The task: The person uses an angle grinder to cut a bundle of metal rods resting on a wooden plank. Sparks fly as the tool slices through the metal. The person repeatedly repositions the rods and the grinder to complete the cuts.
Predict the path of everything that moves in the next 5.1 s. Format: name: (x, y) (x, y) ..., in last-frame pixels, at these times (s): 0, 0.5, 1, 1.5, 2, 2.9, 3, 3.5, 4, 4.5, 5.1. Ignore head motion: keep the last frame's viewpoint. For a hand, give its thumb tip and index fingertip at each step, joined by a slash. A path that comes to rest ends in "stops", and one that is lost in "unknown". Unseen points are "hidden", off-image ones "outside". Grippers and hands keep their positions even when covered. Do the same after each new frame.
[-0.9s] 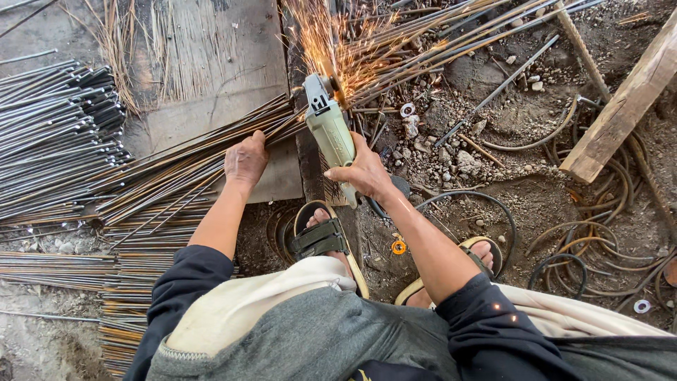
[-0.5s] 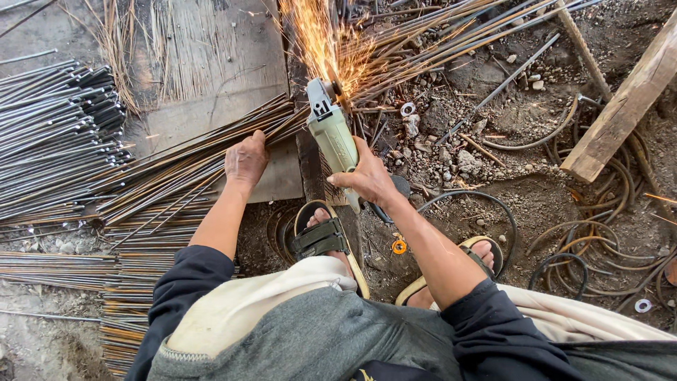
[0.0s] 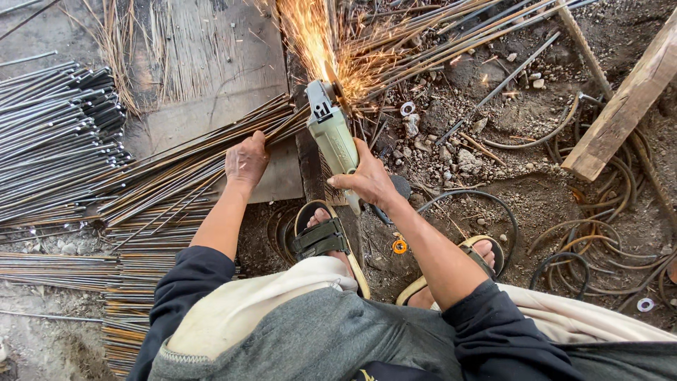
pale green angle grinder: (331, 134) (330, 132) (332, 137) (331, 137) (332, 137) (332, 136) (332, 136) (349, 124) (405, 85) (402, 89) (423, 80)
left hand: (257, 146)/(258, 148) (258, 147)/(256, 148) (261, 146)/(258, 148) (259, 146)/(258, 148) (259, 146)/(258, 149) (262, 147)/(260, 148) (263, 147)/(260, 148) (267, 151)/(262, 145) (243, 166)/(245, 168) (240, 172)/(233, 161) (248, 156)/(242, 137)
right hand: (327, 182)/(349, 140) (324, 178)/(347, 136) (326, 184)/(350, 142) (324, 183)/(348, 141) (325, 183)/(348, 142) (326, 182)/(347, 142) (326, 182)/(348, 140) (336, 178)/(362, 133) (377, 130)/(407, 99) (380, 131)/(404, 103) (393, 119)/(418, 97)

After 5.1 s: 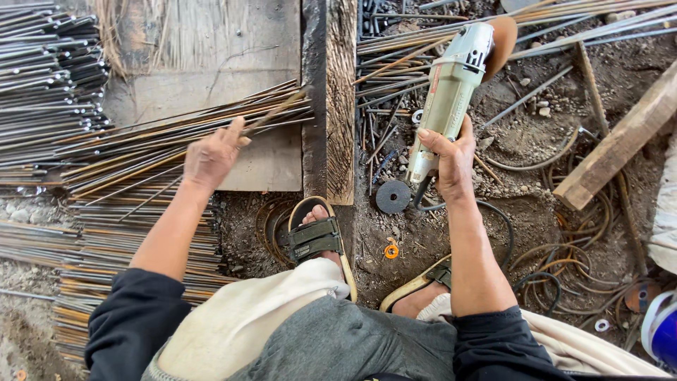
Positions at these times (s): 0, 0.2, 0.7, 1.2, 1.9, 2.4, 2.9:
pale green angle grinder: (452, 95) (462, 93) (450, 89) (460, 99) (545, 116) (545, 113) (546, 110)
bundle of long metal rods: (518, 30) (518, 30) (518, 30) (518, 30) (518, 30) (534, 14) (527, 19)
single thin rusty metal rod: (217, 150) (263, 160) (284, 157) (284, 157) (284, 157) hidden hidden
left hand: (250, 143)/(246, 121) (296, 151)/(303, 128) (412, 191)/(398, 175) (391, 198)/(387, 194) (364, 85)/(358, 86) (398, 100)/(400, 54) (405, 85)/(405, 81)
right hand: (417, 130)/(442, 110) (426, 125)/(453, 106) (405, 128)/(439, 101) (414, 129)/(461, 104) (491, 148)/(552, 125) stops

